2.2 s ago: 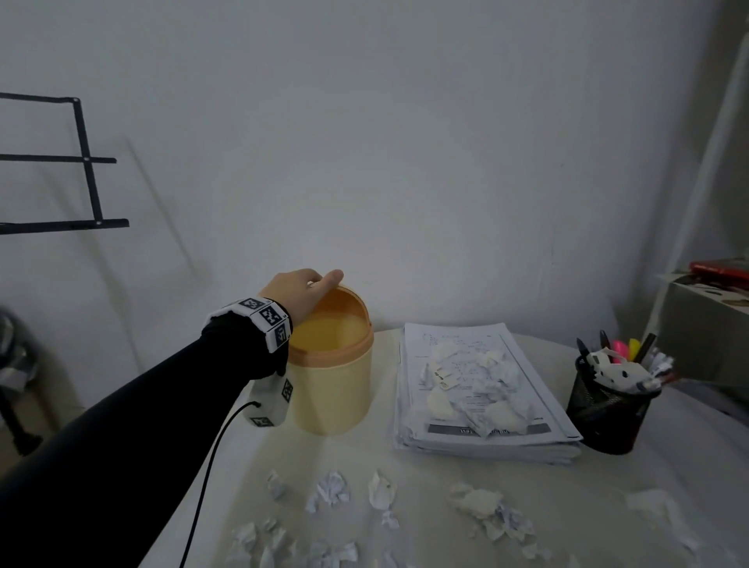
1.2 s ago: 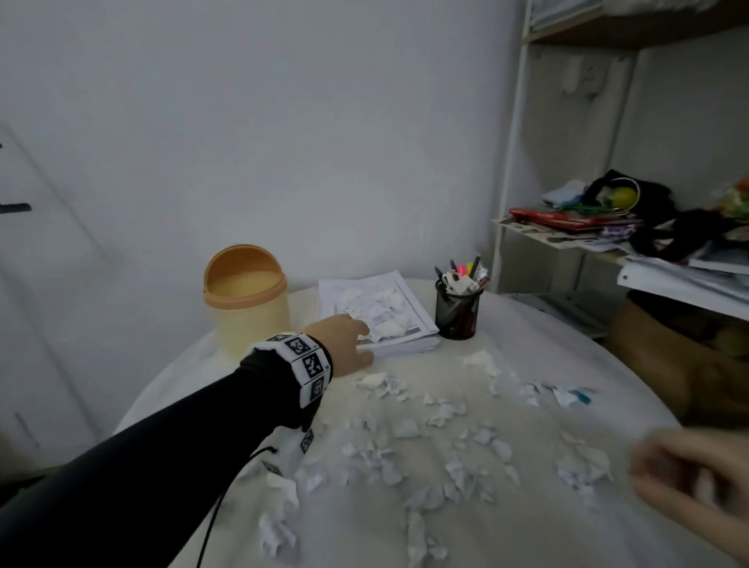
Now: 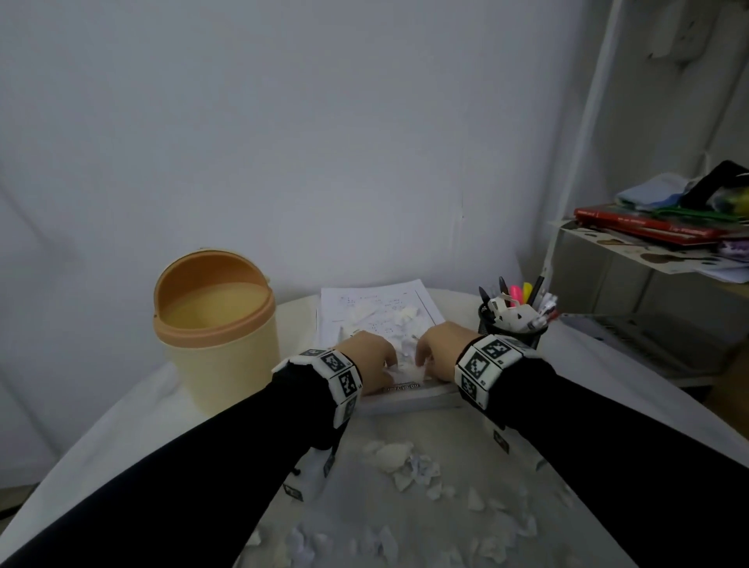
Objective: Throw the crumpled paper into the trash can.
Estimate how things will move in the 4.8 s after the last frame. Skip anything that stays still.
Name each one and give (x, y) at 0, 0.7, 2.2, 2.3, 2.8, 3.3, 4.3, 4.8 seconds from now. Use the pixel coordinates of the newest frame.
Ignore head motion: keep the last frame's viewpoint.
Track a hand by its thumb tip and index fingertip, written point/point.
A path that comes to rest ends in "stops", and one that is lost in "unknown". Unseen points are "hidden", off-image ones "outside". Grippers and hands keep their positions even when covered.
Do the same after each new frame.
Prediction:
handful of crumpled white paper: (396, 367) (381, 338) (199, 278) (196, 275) (190, 271) (198, 295) hidden hidden
handful of crumpled white paper: (415, 367) (432, 334) (251, 296) (244, 295) (240, 307) (240, 294) hidden hidden
small bunch of white paper scraps: (360, 322) (360, 322) (360, 322) (360, 322) (360, 322) (360, 322) (360, 322) (365, 342)
left hand: (392, 374)/(392, 366) (380, 337)/(387, 333) (202, 279)/(202, 278) (201, 275)/(197, 276) (196, 274)/(206, 261) (189, 288)/(193, 288) (356, 329)/(353, 305) (367, 344)/(370, 333)
right hand: (430, 364)/(417, 359) (448, 330)/(431, 328) (253, 288)/(244, 284) (244, 285)/(238, 280) (256, 277)/(238, 274) (252, 285)/(239, 280) (415, 318)/(405, 306) (411, 329)/(406, 320)

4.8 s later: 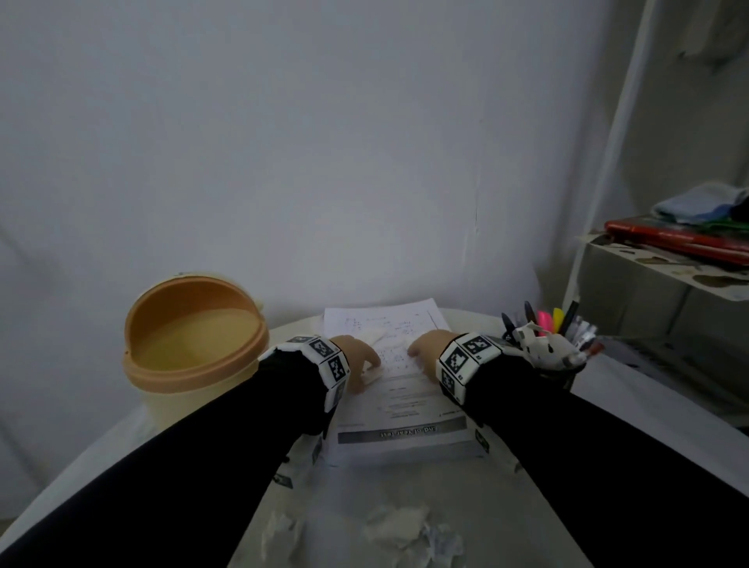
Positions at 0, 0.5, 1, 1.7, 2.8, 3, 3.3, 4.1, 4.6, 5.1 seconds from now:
small bunch of white paper scraps: (371, 374) (363, 361) (351, 343) (117, 302) hidden hidden hidden hidden hidden hidden
small bunch of white paper scraps: (415, 360) (416, 358) (395, 326) (213, 301) hidden hidden hidden hidden hidden hidden
small white paper scrap: hidden hidden hidden hidden hidden hidden hidden hidden (417, 381) (358, 329)
left hand: (373, 376)/(377, 363) (370, 365)/(365, 368) (352, 326)/(352, 325) (156, 298)/(157, 299) (212, 309)/(220, 303) (248, 299)/(257, 303) (349, 343)/(348, 328) unknown
right hand: (424, 359)/(417, 347) (425, 355)/(412, 347) (397, 324)/(385, 320) (210, 298)/(206, 296) (304, 314)/(298, 312) (358, 328)/(354, 328) (420, 346)/(410, 335) (409, 396)/(413, 369) (421, 379)/(419, 373) (372, 318)/(358, 315)

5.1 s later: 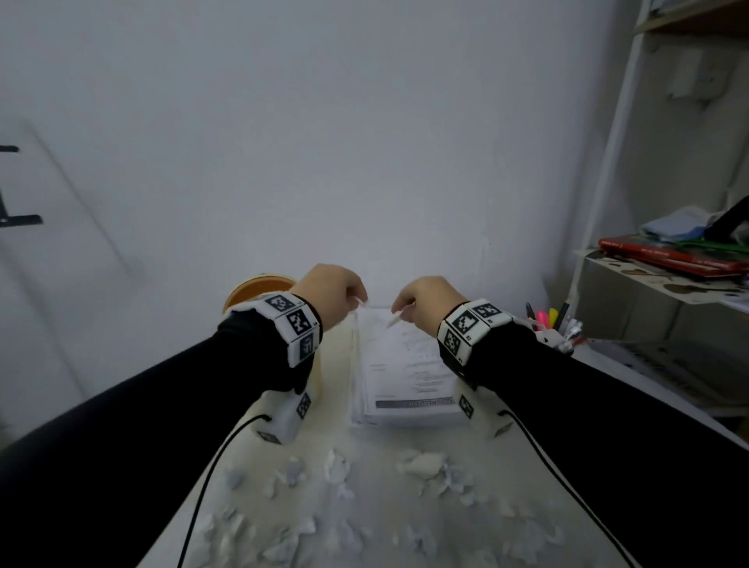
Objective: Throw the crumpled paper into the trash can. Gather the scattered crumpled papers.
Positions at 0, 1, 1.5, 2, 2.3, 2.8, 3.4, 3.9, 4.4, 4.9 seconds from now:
crumpled white paper piece: (337, 467) (337, 467) (337, 467) (338, 461) (343, 458) (288, 330) hidden hidden hidden hidden
pile of crumpled paper scraps: (392, 515) (392, 515) (392, 515) (392, 515) (392, 515) (392, 515) (392, 515) (392, 515) outside outside
left hand: (357, 291)/(366, 291) (262, 306)/(266, 306) (349, 382)/(350, 376) (342, 474)/(349, 452) (341, 464)/(350, 453) (296, 332)/(298, 332) (257, 308)/(268, 286) (274, 380)/(276, 383) (256, 515)/(264, 500) (221, 522)/(257, 487)
right hand: (406, 310)/(394, 309) (282, 314)/(275, 301) (400, 357)/(390, 353) (415, 374)/(410, 374) (409, 380)/(404, 382) (313, 316)/(312, 315) (303, 310)/(287, 300) (299, 415)/(300, 413) (307, 512)/(292, 498) outside/(262, 540)

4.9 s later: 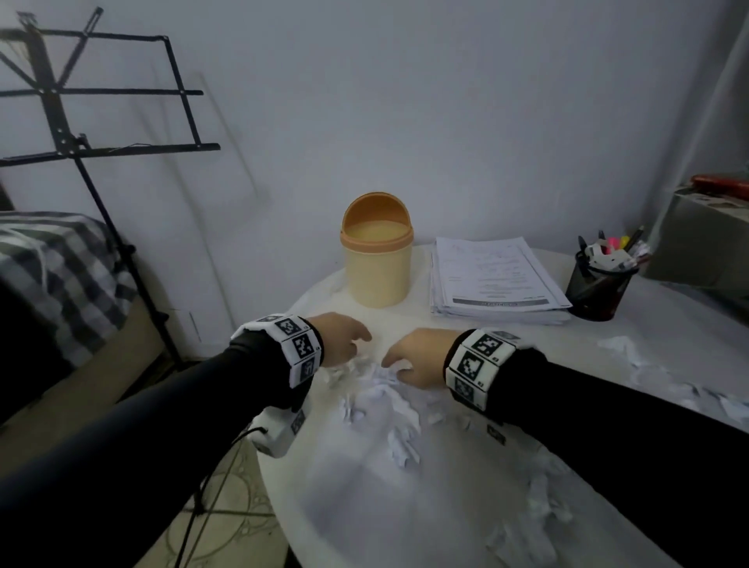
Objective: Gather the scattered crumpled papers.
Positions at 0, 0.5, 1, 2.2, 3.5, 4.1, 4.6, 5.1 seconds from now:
pile of crumpled paper scraps: (386, 392) (408, 397) (405, 402) (485, 423) (555, 401) (598, 437) (556, 379) (586, 423)
left hand: (354, 340)/(371, 331) (388, 385)/(396, 375) (381, 377)/(366, 385) (458, 396)/(452, 393) (601, 497)/(631, 497) (637, 469)/(641, 461) outside (676, 476)/(697, 472)
right hand: (393, 368)/(377, 358) (425, 416)/(403, 391) (406, 451)/(404, 433) (464, 402)/(453, 385) (644, 473)/(630, 431) (648, 435)/(631, 417) outside (714, 443)/(701, 436)

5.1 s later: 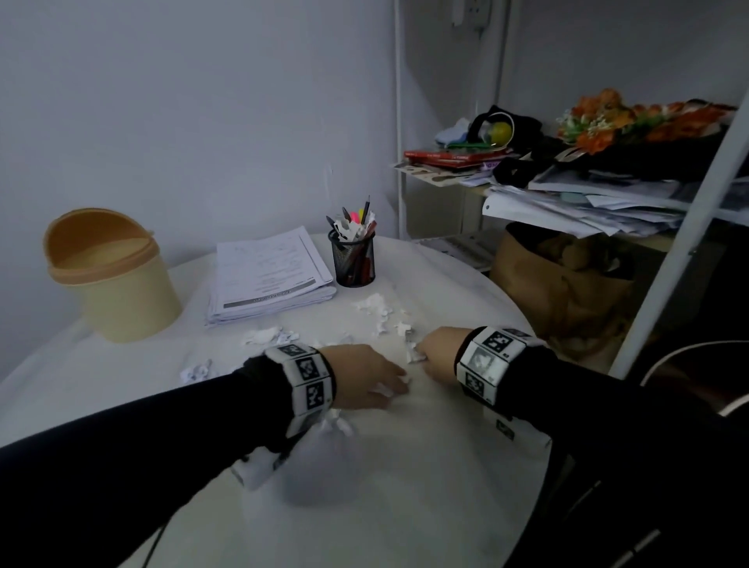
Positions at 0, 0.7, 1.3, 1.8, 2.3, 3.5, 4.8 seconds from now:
pile of crumpled paper scraps: (339, 381) (350, 375) (330, 388) (331, 395) (308, 406) (286, 401) (271, 409)
left hand: (394, 396)/(414, 386) (387, 316)/(387, 299) (365, 337)/(370, 320) (361, 328)/(377, 321) (340, 334)/(359, 338) (264, 342)/(284, 331) (236, 348)/(268, 333)
right hand: (425, 358)/(424, 355) (407, 329)/(403, 317) (389, 359)/(387, 354) (418, 349)/(417, 342) (351, 399)/(350, 385) (340, 363)/(341, 360) (282, 341)/(284, 340)

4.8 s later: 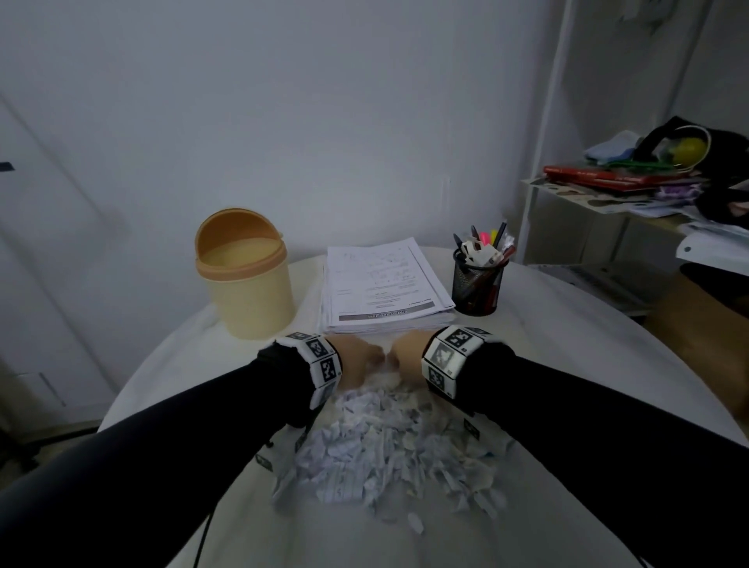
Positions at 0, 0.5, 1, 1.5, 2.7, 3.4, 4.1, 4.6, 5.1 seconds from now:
pile of crumpled paper scraps: (386, 445) (372, 451) (376, 459) (386, 449) (393, 453) (401, 449) (400, 444) (398, 445) (390, 436)
left hand: (355, 370)/(384, 356) (292, 351)/(325, 347) (325, 412)/(343, 401) (312, 432)/(300, 427) (338, 499)/(316, 468) (382, 502)/(354, 468) (384, 470)/(389, 429) (376, 434)/(384, 416) (355, 379)/(352, 358)
right hand: (404, 371)/(401, 367) (390, 364)/(368, 360) (393, 412)/(375, 397) (457, 434)/(467, 426) (469, 489)/(479, 475) (454, 514)/(456, 480) (425, 441)/(402, 422) (428, 407)/(398, 402) (439, 355)/(412, 355)

